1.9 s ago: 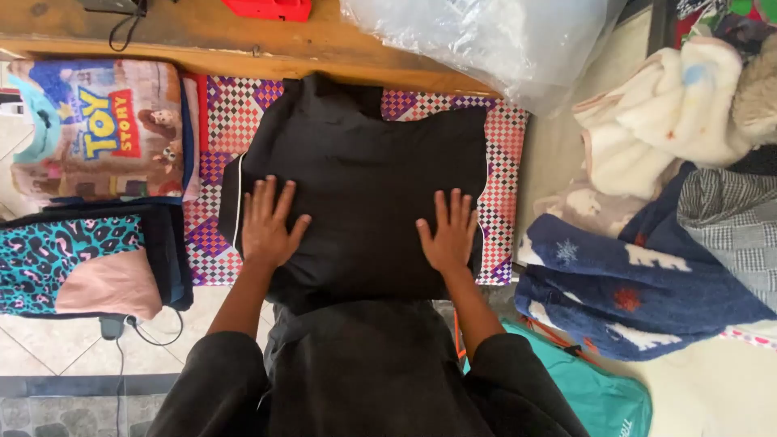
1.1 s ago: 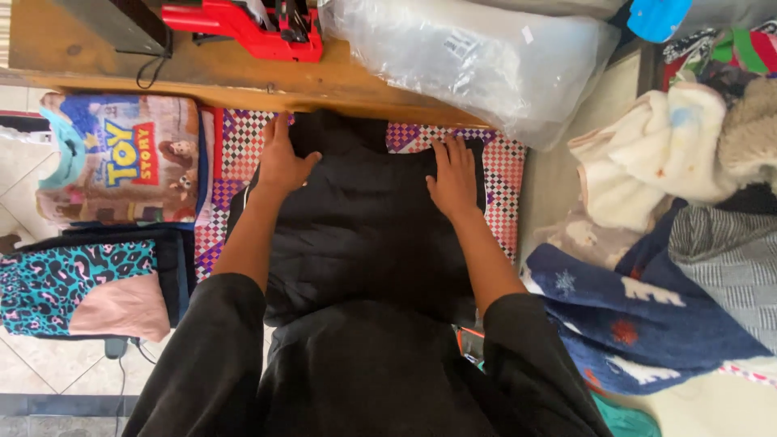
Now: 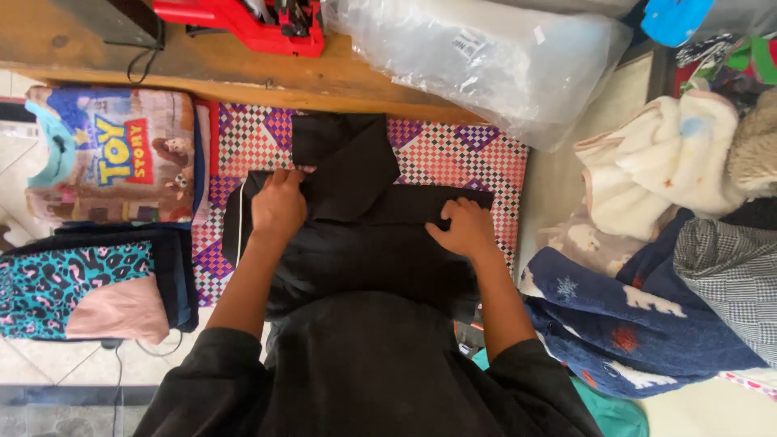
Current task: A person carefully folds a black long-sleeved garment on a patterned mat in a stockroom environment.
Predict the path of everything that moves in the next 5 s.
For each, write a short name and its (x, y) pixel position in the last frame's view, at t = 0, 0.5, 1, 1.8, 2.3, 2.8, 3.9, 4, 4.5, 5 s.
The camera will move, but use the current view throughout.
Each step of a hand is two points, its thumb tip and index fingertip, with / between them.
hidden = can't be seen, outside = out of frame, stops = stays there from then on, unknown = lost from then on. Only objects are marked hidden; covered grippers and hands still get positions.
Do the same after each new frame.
black long-sleeved shirt with white piping: (358, 237) (361, 234) (357, 246) (360, 249) (358, 248) (367, 246) (374, 260) (372, 262) (368, 243) (364, 234)
left hand: (297, 194)/(299, 180) (355, 198)/(366, 187) (320, 222)/(325, 214) (354, 250)/(344, 210) (357, 259)/(348, 208) (395, 262)/(372, 221) (400, 274)/(397, 261) (402, 286)/(399, 249) (321, 194)/(312, 190) (328, 184)/(308, 177)
right hand: (431, 226)/(444, 219) (403, 188)/(411, 189) (414, 244)/(404, 215) (465, 255)/(460, 240) (472, 314)/(476, 282) (472, 289)/(498, 288) (471, 336)/(495, 342) (484, 295)/(495, 312) (516, 193)/(535, 192) (430, 210)/(452, 180)

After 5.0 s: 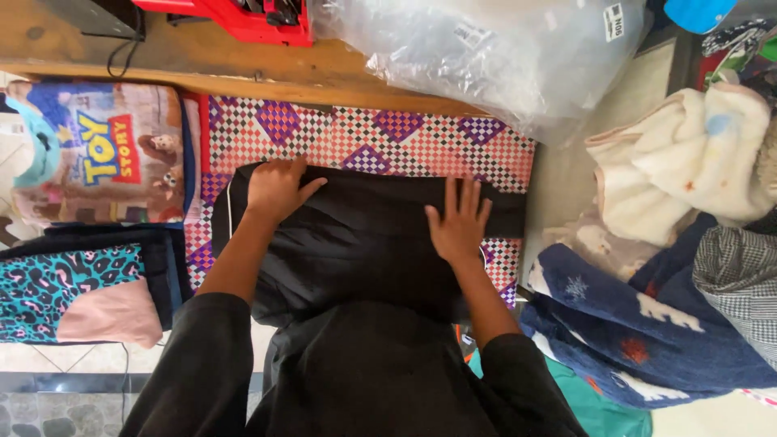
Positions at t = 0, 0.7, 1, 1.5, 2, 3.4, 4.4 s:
black long-sleeved shirt with white piping: (358, 233) (355, 230) (355, 230) (353, 233) (353, 233) (360, 209) (361, 194)
left hand: (321, 181)/(299, 173) (335, 205)/(322, 167) (291, 186)/(275, 155) (293, 190)/(277, 157) (284, 183)/(248, 160) (294, 261)/(292, 251) (274, 201)/(269, 198)
right hand: (428, 208)/(451, 177) (407, 206)/(422, 174) (407, 205)/(422, 173) (454, 190)/(453, 176) (459, 183)/(452, 174) (415, 261)/(417, 258) (464, 225)/(470, 217)

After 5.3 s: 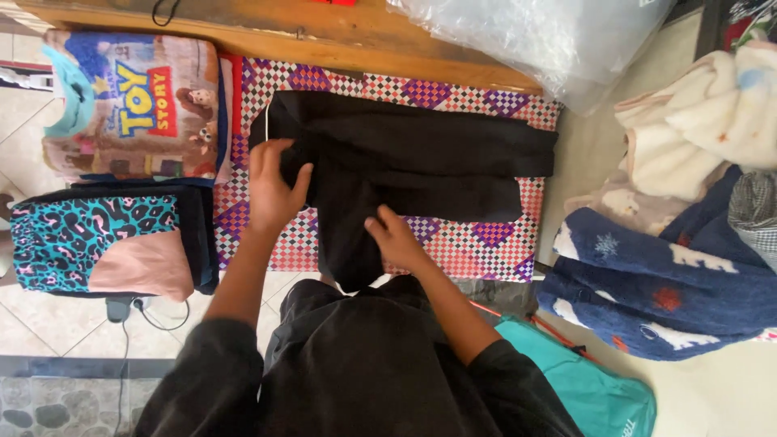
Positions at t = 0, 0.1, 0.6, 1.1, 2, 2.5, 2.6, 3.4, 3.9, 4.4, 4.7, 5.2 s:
black long-sleeved shirt with white piping: (391, 160) (392, 162) (391, 162) (398, 163) (401, 158) (409, 161) (409, 161) (402, 159) (406, 159) (407, 158) (402, 158) (416, 167)
left hand: (309, 163)/(291, 143) (303, 181)/(288, 183) (354, 152)/(368, 145) (352, 174)/(339, 195) (309, 171)/(309, 162) (399, 177)/(400, 137) (398, 177)/(392, 136) (480, 194)/(486, 161) (484, 170)/(479, 158) (471, 154)/(466, 147) (461, 180)/(463, 154) (426, 185)/(424, 152)
right hand: (368, 222)/(373, 228) (376, 196)/(378, 197) (397, 232)/(395, 223) (482, 184)/(486, 178) (510, 198)/(509, 196) (450, 193)/(464, 164) (462, 191)/(479, 161) (488, 180)/(531, 172) (491, 171)/(525, 172) (489, 154)/(483, 155) (484, 151)/(502, 159) (512, 169)/(523, 165)

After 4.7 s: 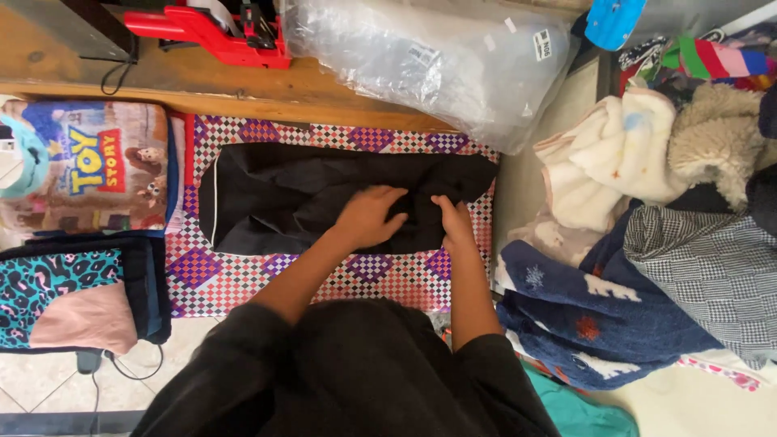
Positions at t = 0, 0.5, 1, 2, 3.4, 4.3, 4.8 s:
black long-sleeved shirt with white piping: (346, 198) (362, 205) (328, 210) (360, 211) (364, 215) (351, 220) (350, 218)
left hand: (404, 215)/(407, 191) (375, 220)/(373, 190) (281, 186)/(303, 170) (323, 283)/(333, 284) (299, 261)/(323, 217) (325, 237)/(309, 228) (338, 245)/(328, 235)
right hand: (422, 188)/(446, 193) (450, 203)/(466, 197) (368, 207)/(383, 194) (400, 215)/(434, 199) (395, 278)/(402, 233) (388, 249)/(389, 248) (340, 269)/(336, 243)

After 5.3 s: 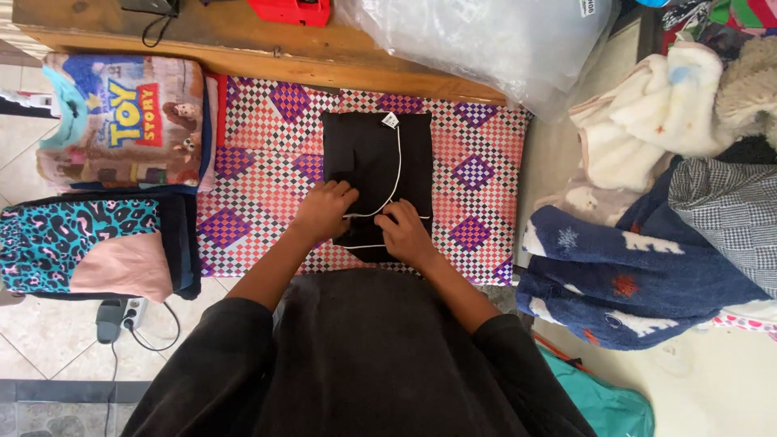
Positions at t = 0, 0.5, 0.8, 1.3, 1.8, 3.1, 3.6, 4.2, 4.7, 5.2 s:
left hand: (346, 221)/(355, 196) (349, 213)/(351, 210) (366, 213)/(363, 197) (401, 214)/(406, 193) (400, 195)/(399, 195) (392, 205)/(395, 199) (399, 189)/(400, 188) (406, 201)/(403, 203) (390, 208)/(395, 206) (348, 197)/(337, 193)
right hand: (387, 221)/(377, 222) (376, 200)/(389, 195) (378, 208)/(398, 190) (417, 264)/(417, 218) (417, 215)/(423, 216) (395, 236)/(399, 212) (400, 212)/(411, 191) (412, 204)/(435, 185) (416, 213)/(414, 202) (405, 195)/(419, 195)

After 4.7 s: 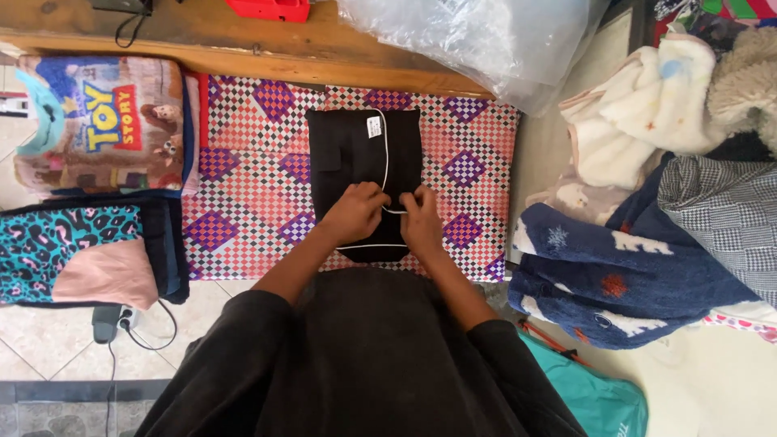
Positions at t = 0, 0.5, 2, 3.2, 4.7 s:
black long-sleeved shirt with white piping: (365, 180) (366, 184) (367, 205) (365, 200) (359, 191)
left hand: (380, 208)/(384, 206) (337, 197)/(326, 193) (335, 216)/(322, 211) (347, 182)/(345, 160) (317, 164)/(305, 159)
right hand: (406, 212)/(404, 202) (394, 195)/(409, 194) (398, 249)/(399, 235) (376, 179)/(388, 148) (407, 175)/(416, 168)

